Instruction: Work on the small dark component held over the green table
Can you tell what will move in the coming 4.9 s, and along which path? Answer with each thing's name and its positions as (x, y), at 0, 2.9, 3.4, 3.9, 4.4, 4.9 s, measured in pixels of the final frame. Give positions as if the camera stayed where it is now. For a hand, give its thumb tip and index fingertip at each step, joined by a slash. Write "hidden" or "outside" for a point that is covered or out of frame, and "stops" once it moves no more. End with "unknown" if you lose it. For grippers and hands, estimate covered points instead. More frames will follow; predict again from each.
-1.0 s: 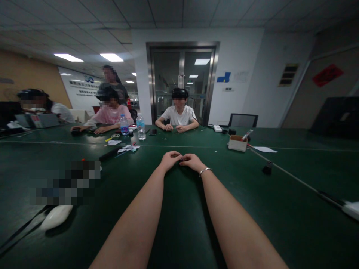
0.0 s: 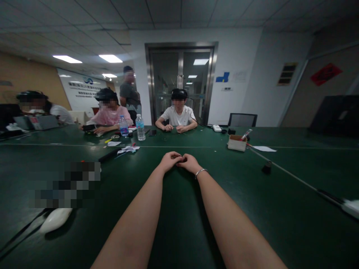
small black component: (181, 160) hidden (113, 163) stops
small black component: (266, 168) (199, 160) (190, 158) (188, 159) (184, 162) (185, 162)
right hand: (177, 165)/(182, 162) (196, 163)/(198, 160) (188, 162)/(187, 159) (185, 163)/(185, 160) (185, 162)/(184, 159) (185, 158)/(186, 160)

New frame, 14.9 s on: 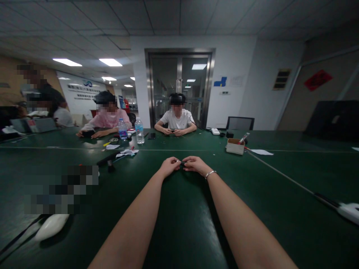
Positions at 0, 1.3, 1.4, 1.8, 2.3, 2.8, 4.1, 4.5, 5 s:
left hand: (182, 162)/(180, 162) (180, 160)/(179, 157) (180, 161)/(179, 159) (180, 161)/(179, 161) (178, 159)/(177, 163) (176, 156)/(173, 165) (178, 159)/(178, 162) (176, 155)/(174, 164) (177, 158)/(177, 160)
right hand: (184, 165)/(183, 161) (180, 162)/(180, 161) (180, 163)/(180, 161) (181, 164)/(181, 161) (181, 164)/(181, 162) (179, 163)/(177, 161) (180, 162)/(179, 161) (178, 163)/(176, 160) (180, 162)/(179, 161)

